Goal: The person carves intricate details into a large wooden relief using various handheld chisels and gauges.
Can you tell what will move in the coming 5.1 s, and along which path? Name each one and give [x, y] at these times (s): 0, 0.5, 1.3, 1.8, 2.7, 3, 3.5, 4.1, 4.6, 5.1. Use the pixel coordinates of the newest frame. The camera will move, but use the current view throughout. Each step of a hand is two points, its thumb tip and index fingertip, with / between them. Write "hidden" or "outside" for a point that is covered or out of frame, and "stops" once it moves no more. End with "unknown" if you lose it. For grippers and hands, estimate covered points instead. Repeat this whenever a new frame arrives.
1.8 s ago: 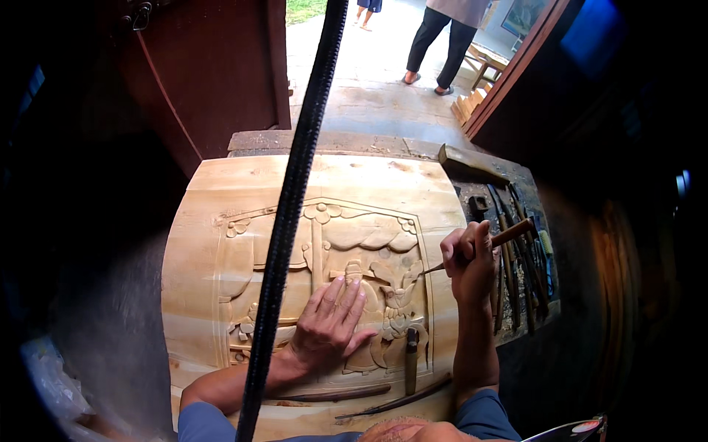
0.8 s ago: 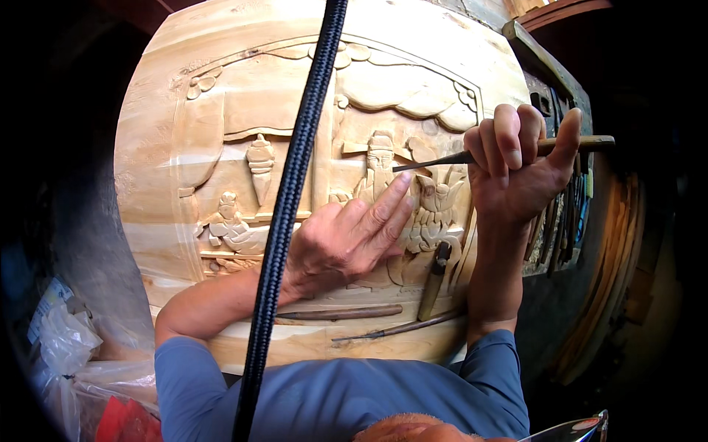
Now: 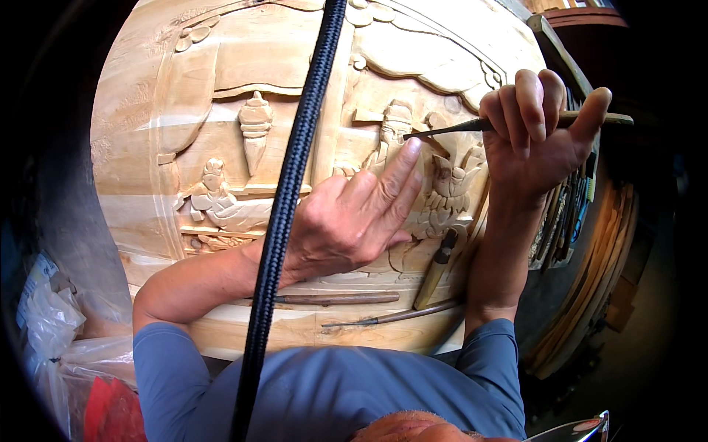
long wooden-handled carving chisel: [520, 122] [518, 120] [518, 122] [521, 121] [515, 122] [515, 125] [534, 138] [522, 127] stops
left hand: [403, 228]/[411, 170] [401, 227]/[414, 170] [401, 226]/[416, 168] [399, 221]/[404, 185] [410, 222]/[419, 160] [411, 219]/[416, 168] [394, 220]/[407, 194] [404, 222]/[416, 171] stops
right hand: [613, 100]/[557, 134] [606, 96]/[556, 131] [613, 102]/[556, 138] [613, 97]/[556, 138] [595, 92]/[552, 134] [595, 89]/[554, 137] [620, 103]/[572, 156] [609, 100]/[558, 141] [607, 99]/[556, 139] [614, 102]/[556, 140]

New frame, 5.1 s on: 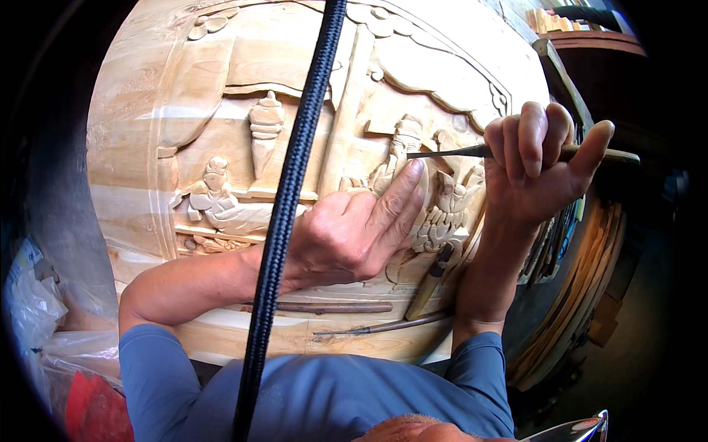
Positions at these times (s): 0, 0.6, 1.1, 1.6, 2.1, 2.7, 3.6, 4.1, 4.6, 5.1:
long wooden-handled carving chisel: [524, 151] [525, 152] [526, 149] [557, 163] [550, 195] [529, 192] [528, 190] [520, 161] [521, 186] [521, 227]
left hand: [404, 230]/[414, 183] [405, 230]/[418, 181] [404, 229]/[421, 180] [392, 249]/[405, 228] [389, 229]/[413, 209] [391, 216]/[418, 193] [394, 217]/[416, 194] [391, 242]/[395, 228] [384, 243]/[401, 234] [424, 233]/[482, 205]
right hand: [614, 132]/[556, 165] [615, 134]/[557, 168] [614, 125]/[558, 165] [652, 177]/[584, 173] [651, 240]/[555, 211] [637, 212]/[549, 211] [634, 198]/[548, 206] [594, 68]/[514, 159] [566, 77]/[475, 160] [596, 264]/[514, 201]

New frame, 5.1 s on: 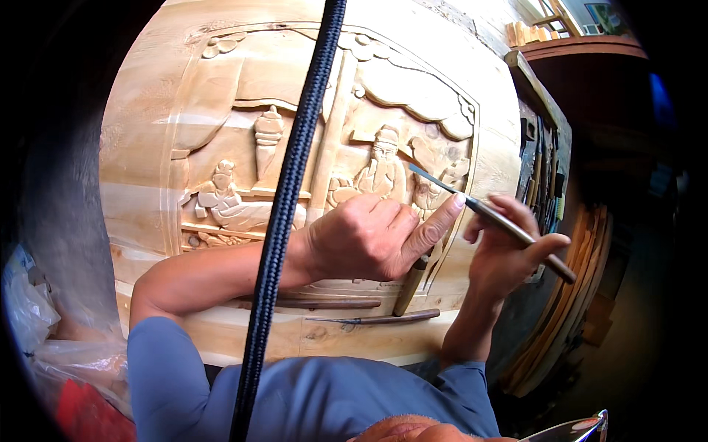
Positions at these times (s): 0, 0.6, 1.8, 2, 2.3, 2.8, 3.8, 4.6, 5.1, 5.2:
long wooden-handled carving chisel: [493, 218] [461, 218] [459, 209] [465, 209] [467, 207] [470, 209] [470, 220] [481, 238] [569, 240] [566, 212]
left hand: [405, 226]/[454, 197] [401, 201]/[428, 172] [412, 197]/[427, 173] [411, 196]/[427, 172] [410, 193]/[422, 171] [404, 191]/[416, 170] [412, 208]/[448, 178] [413, 221]/[448, 197] [378, 222]/[390, 189] [385, 248]/[393, 211]
right hand: [569, 244]/[485, 195] [478, 208]/[450, 199] [482, 196]/[451, 191] [486, 191]/[454, 189] [485, 187]/[454, 185] [482, 183]/[456, 184] [500, 213]/[464, 202] [534, 264]/[475, 219] [596, 233]/[557, 209] [592, 206]/[548, 189]

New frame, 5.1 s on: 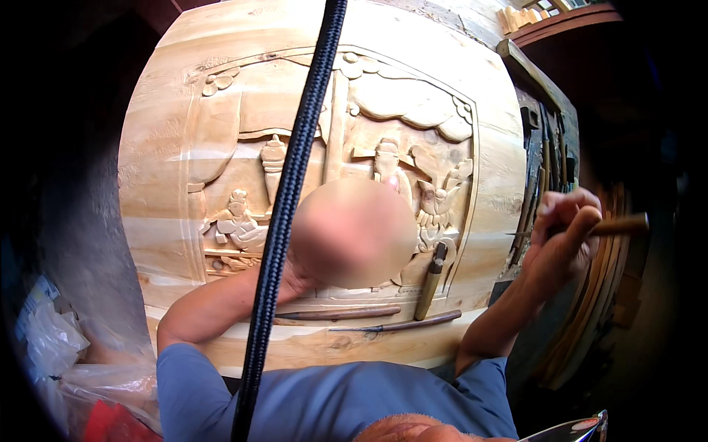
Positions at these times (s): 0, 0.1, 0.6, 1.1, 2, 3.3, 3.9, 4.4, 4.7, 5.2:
long wooden-handled carving chisel: [577, 228] [571, 200] [277, 148] [267, 144] [279, 118] [301, 185] [563, 242] [548, 266] [490, 247] [469, 226]
left hand: [389, 232]/[395, 199] [397, 256]/[400, 220] [346, 240]/[329, 149] [367, 260]/[329, 151] [363, 275]/[325, 143] [372, 278]/[354, 175] [394, 293]/[397, 260] [392, 274]/[390, 261] [384, 268]/[384, 257] [285, 360]/[283, 347]
right hand: [604, 217]/[563, 197] [595, 190]/[550, 178] [217, 155]/[244, 133] [194, 159]/[239, 147] [206, 127]/[257, 123] [260, 182]/[279, 184] [612, 239]/[583, 225] [545, 241]/[526, 241] [477, 222]/[477, 226] [453, 210]/[460, 219]

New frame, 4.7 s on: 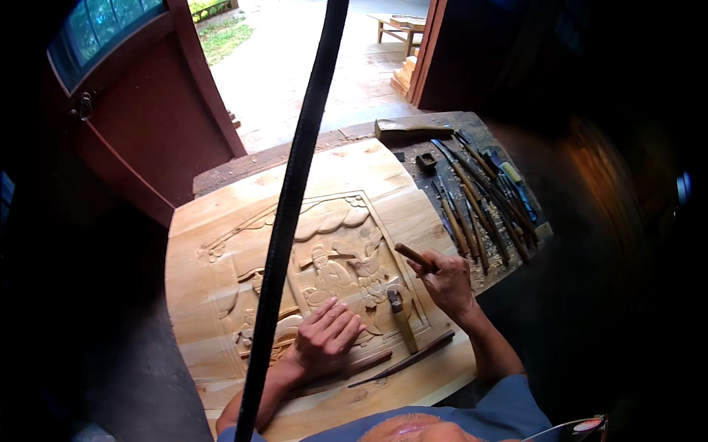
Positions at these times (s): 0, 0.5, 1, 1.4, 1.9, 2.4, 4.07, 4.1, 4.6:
long wooden-handled carving chisel: [439, 272] [416, 269] [406, 274] stops
left hand: [363, 326]/[357, 318] [328, 427]/[322, 416] outside/[297, 439] [299, 434]/[294, 428] [297, 433]/[295, 430] [302, 441]/[302, 441] outside outside outside
right hand: [415, 263]/[420, 265] [397, 266]/[406, 269] [388, 270]/[397, 274] [379, 284]/[390, 274] [382, 283]/[389, 270] [386, 281]/[391, 268] [395, 277]/[394, 266] stops

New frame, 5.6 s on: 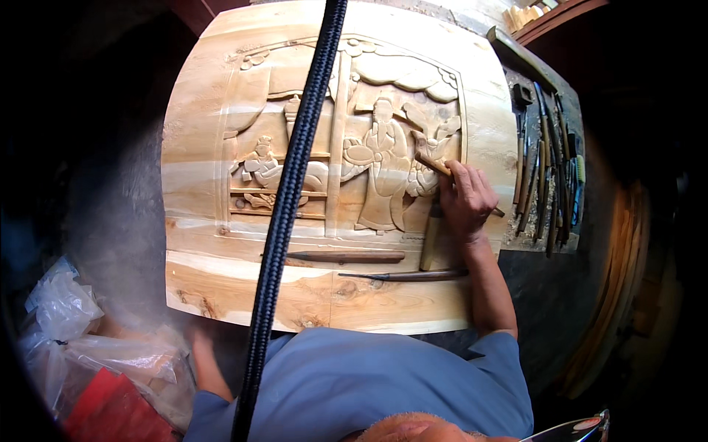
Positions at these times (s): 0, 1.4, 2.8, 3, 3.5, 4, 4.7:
long wooden-handled carving chisel: [460, 182] [458, 190] [460, 207] [462, 208] [469, 198] [454, 172] [427, 199]
small hammer with yellowish handle and dark metal head: [431, 236] [431, 236] [431, 236] [431, 236] [431, 236] [434, 236] [416, 276]
left hand: [192, 316]/[198, 313] [391, 219]/[409, 203] [392, 202]/[405, 199] [389, 200]/[403, 197] [387, 204]/[402, 202] [403, 244]/[439, 226] [381, 286]/[378, 276]
right hand: [442, 170]/[447, 161] [447, 174]/[452, 167] [435, 189]/[449, 171] [439, 193]/[453, 175] [446, 175]/[470, 153] [444, 145]/[453, 140] [449, 174]/[458, 171]

